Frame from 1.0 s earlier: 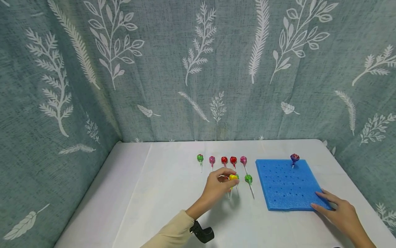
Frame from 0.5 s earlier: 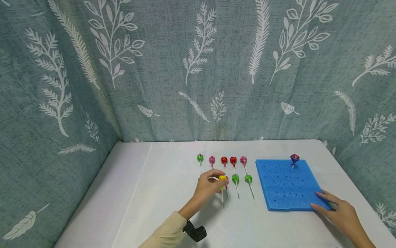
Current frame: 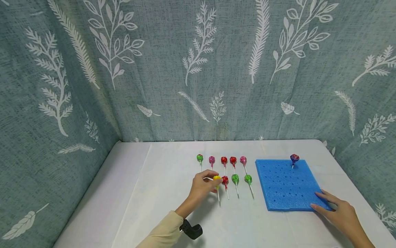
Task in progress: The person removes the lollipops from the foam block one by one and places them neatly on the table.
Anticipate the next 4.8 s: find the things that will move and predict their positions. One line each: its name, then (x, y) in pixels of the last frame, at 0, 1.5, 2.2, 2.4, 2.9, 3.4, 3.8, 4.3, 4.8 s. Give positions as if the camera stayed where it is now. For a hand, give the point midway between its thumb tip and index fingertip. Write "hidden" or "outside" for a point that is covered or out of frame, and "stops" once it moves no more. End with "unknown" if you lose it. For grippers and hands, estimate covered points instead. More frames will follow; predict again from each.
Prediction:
left hand: (215, 177) (211, 178) (215, 170) (222, 167) (241, 161) (260, 158) (272, 157) (288, 152) (296, 155)

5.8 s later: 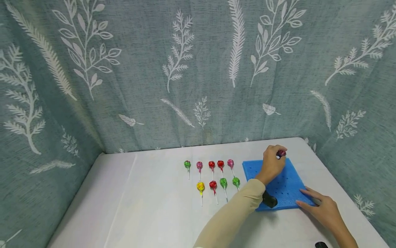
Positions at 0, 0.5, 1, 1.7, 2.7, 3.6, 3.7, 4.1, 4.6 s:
purple lollipop: (281, 154) (277, 152) (275, 156) (260, 163) (228, 170) (204, 171) (202, 172) (196, 176) (191, 179)
left hand: (280, 152) (277, 151) (274, 155) (260, 163) (228, 169) (204, 169) (202, 170) (195, 173) (190, 176)

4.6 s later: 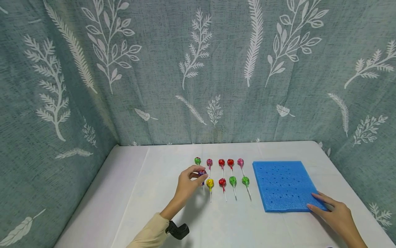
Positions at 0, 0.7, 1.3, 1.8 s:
left hand: (202, 171) (197, 177) (198, 180) unknown

